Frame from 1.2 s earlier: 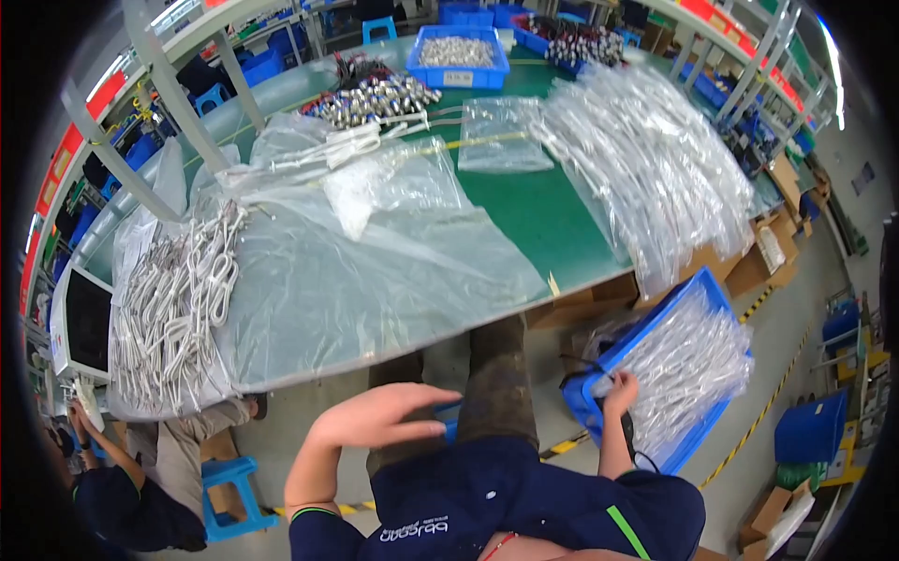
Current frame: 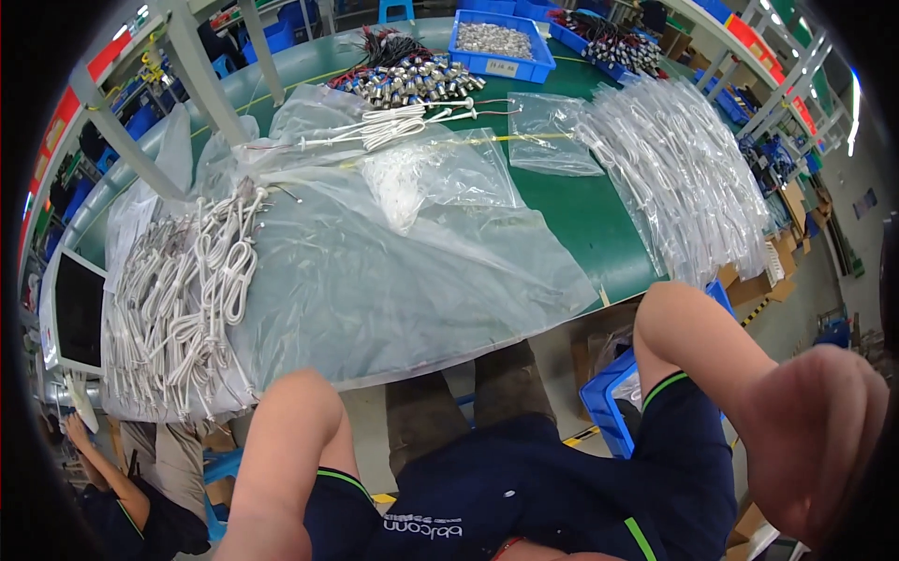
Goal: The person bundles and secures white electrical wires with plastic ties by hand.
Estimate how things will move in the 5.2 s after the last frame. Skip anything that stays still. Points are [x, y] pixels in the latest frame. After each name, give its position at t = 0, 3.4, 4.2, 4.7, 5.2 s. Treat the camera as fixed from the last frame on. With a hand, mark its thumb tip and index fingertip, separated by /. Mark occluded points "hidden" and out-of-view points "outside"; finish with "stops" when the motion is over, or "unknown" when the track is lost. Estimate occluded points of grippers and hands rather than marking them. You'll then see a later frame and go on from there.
clear bag of white ties: [426, 180] [502, 111] [554, 142] [540, 142] [545, 136]
empty clear zip bag: [552, 135] [552, 135] [552, 135] [552, 135] [576, 90]
right hand: [841, 404]/[869, 363] [510, 52]/[506, 48] [575, 189]/[591, 156] [572, 168]/[586, 156] [598, 126]/[599, 118]

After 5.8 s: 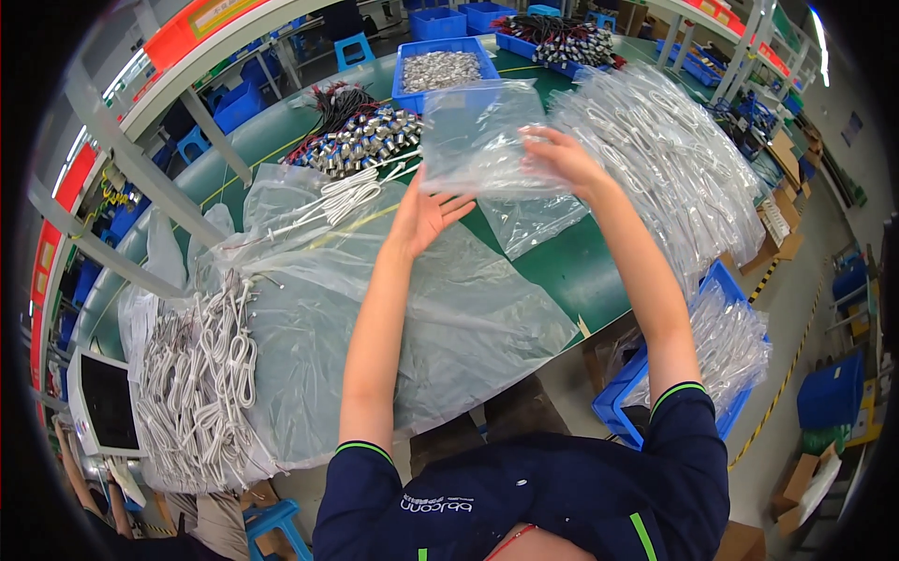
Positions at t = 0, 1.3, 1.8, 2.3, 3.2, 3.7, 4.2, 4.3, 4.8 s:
empty clear zip bag: [480, 137] [357, 260] stops
white cable in long plastic sleeve: hidden [583, 178] [583, 178] [558, 164] [416, 282] [408, 308] [489, 318] [542, 331] [591, 359]
left hand: [432, 171]/[452, 172] [322, 268]/[285, 265] [315, 278]/[290, 268] [320, 281]/[297, 268] [350, 248]/[356, 233] [304, 245]/[302, 233] [404, 242]/[398, 231] [451, 248]/[445, 234] [522, 260]/[526, 250]
right hand: [529, 141]/[523, 135] [598, 195]/[608, 168] [585, 200]/[599, 185] [552, 168]/[564, 155] [550, 279]/[553, 262] [616, 342]/[613, 337] [570, 300]/[551, 283] [533, 334]/[513, 322] [547, 359]/[528, 360]

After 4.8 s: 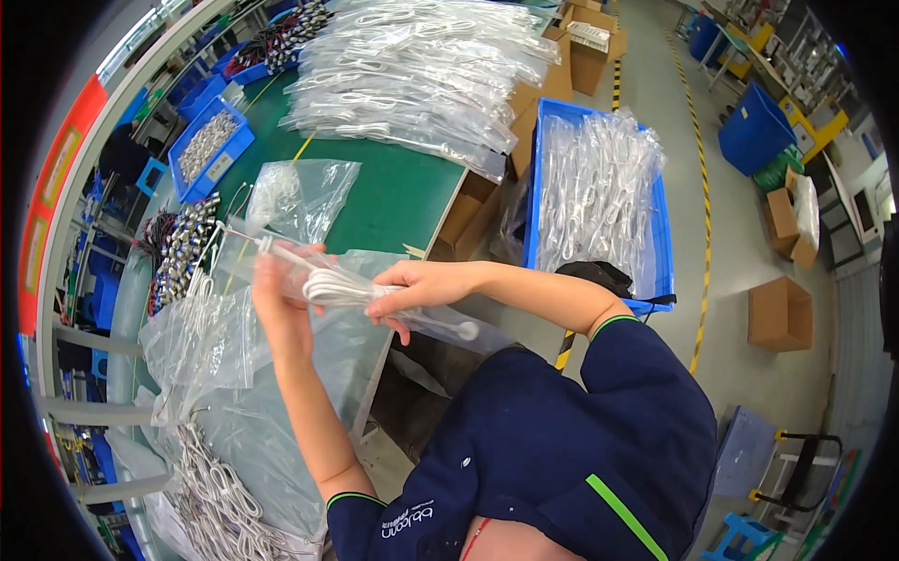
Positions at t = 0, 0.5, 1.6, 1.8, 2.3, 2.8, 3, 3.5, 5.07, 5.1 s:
white cable in long plastic sleeve: [358, 292] [367, 307] [369, 333] [376, 337] [374, 361] [362, 360] [346, 322] [320, 120] hidden hidden
left hand: [276, 259]/[285, 245] [253, 264]/[253, 244] [279, 304]/[271, 293] [281, 304]/[277, 295] [261, 345]/[233, 331] [263, 375]/[251, 367] [264, 419]/[251, 413] [300, 485]/[292, 479] [307, 481]/[304, 477] [306, 481]/[303, 477]
right hand: [372, 311]/[368, 322] [415, 324]/[404, 333] [408, 347]/[408, 354] [414, 348]/[413, 357] [410, 367]/[407, 374] [403, 370]/[390, 359] [413, 312]/[394, 301] [335, 133]/[328, 102] [252, 237]/[239, 230] [253, 240]/[242, 233]

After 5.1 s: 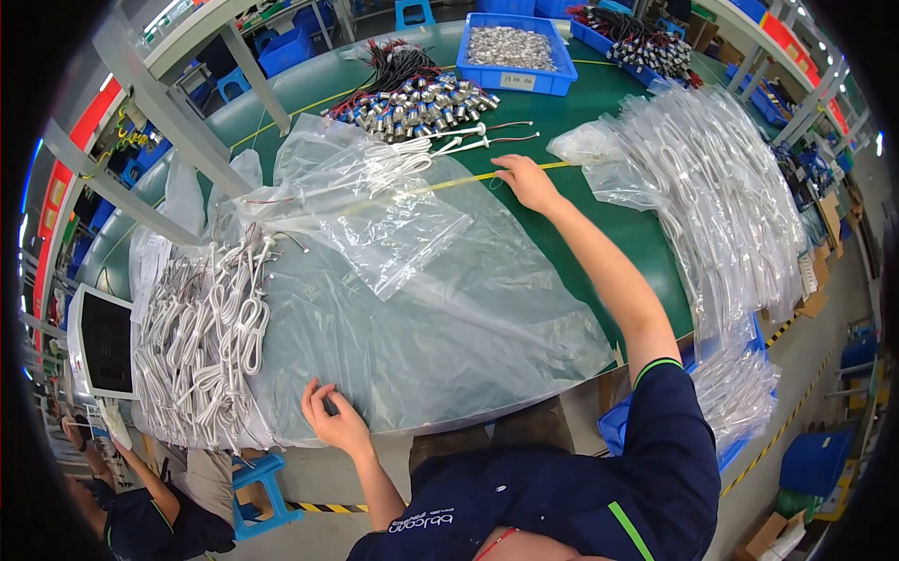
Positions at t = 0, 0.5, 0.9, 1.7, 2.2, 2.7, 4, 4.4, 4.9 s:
clear bag of white ties: [604, 157] [604, 157] [604, 157] [604, 157] [604, 157] [604, 157] [604, 157] [599, 147] [646, 133]
empty clear zip bag: [396, 236] [396, 236] [396, 236] [396, 236] [396, 236] [370, 251] [559, 249] [580, 237] [612, 194]
small white tie: [496, 184] [505, 192] [452, 312] [482, 351] [517, 163] hidden hidden hidden hidden
left hand: [330, 397]/[330, 391] [319, 406]/[312, 399] [436, 350]/[410, 321] [475, 369]/[468, 355] [316, 404]/[314, 396] [304, 399]/[303, 393] [531, 318]/[528, 270] [575, 307]/[573, 265] [589, 212]/[590, 199]
right hand: [497, 178]/[493, 161] [503, 191]/[507, 188] [470, 314]/[470, 305] [487, 337]/[486, 333] [529, 158]/[522, 157] [382, 236]/[401, 181] [572, 243]/[604, 200] [630, 155]/[628, 140] [662, 136]/[662, 121]

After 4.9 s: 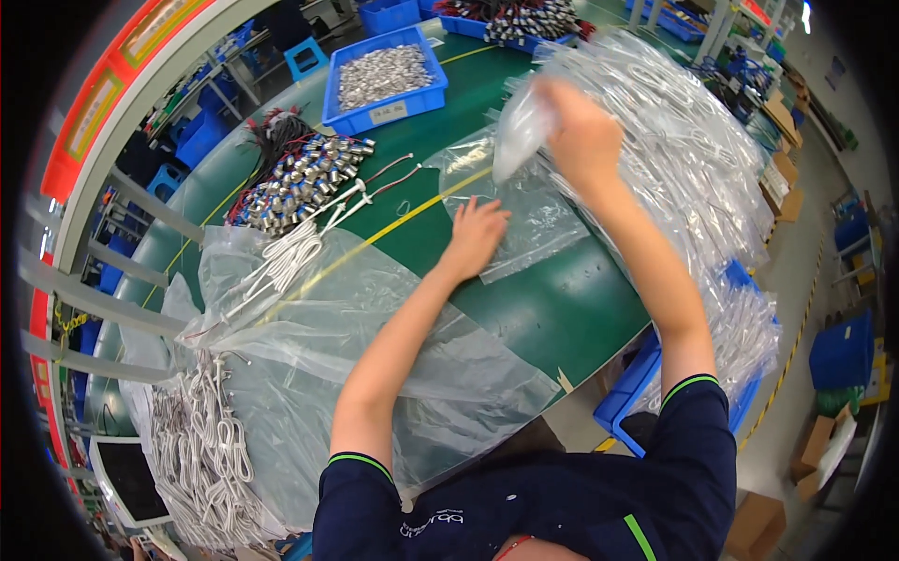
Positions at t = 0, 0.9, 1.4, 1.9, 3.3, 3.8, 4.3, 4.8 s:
clear bag of white ties: [523, 129] [516, 157] [444, 283] stops
empty clear zip bag: [513, 208] [477, 252] stops
coiled white cable: hidden hidden [237, 434] [237, 434] [274, 515] [275, 509] [275, 494] [277, 524]
left hand: [502, 227]/[502, 210] [263, 530]/[263, 519] [267, 503]/[247, 505] [247, 445]/[219, 455] [277, 543]/[233, 500] [241, 543]/[224, 509] [265, 549]/[214, 494] [284, 560]/[227, 528]
right hand: [548, 121]/[542, 102] [520, 122]/[522, 117] [338, 318]/[322, 286] [261, 432]/[222, 431] [310, 525]/[261, 539] [321, 530]/[275, 492] [324, 499]/[292, 495] [330, 528]/[287, 526]

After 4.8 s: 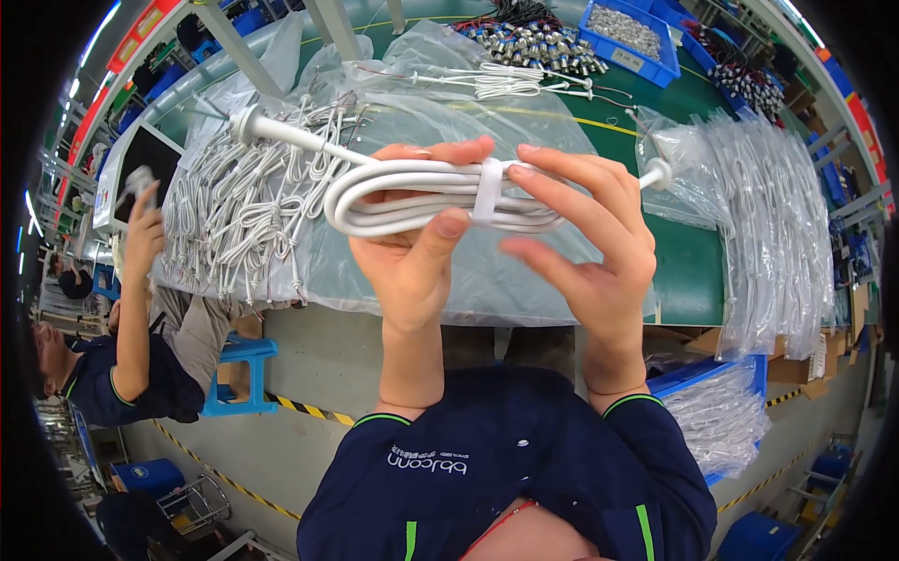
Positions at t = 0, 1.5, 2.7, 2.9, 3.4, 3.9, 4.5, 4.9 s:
coiled white cable: [449, 196] [460, 188] [475, 210] [464, 214] [454, 225] [496, 145] [531, 194] [537, 199]
left hand: [472, 213]/[420, 135] [443, 172]/[451, 152] [488, 212]/[469, 185] [486, 215]/[464, 191] [481, 221]/[458, 196] [449, 195]/[469, 178] [509, 194]/[519, 238] [511, 199]/[505, 242]
right hand: [520, 235]/[528, 178] [522, 220]/[523, 229] [512, 185]/[510, 185] [502, 185]/[503, 186] [490, 206]/[489, 193] [554, 158]/[543, 102] [539, 213]/[514, 181] [538, 209]/[526, 184]

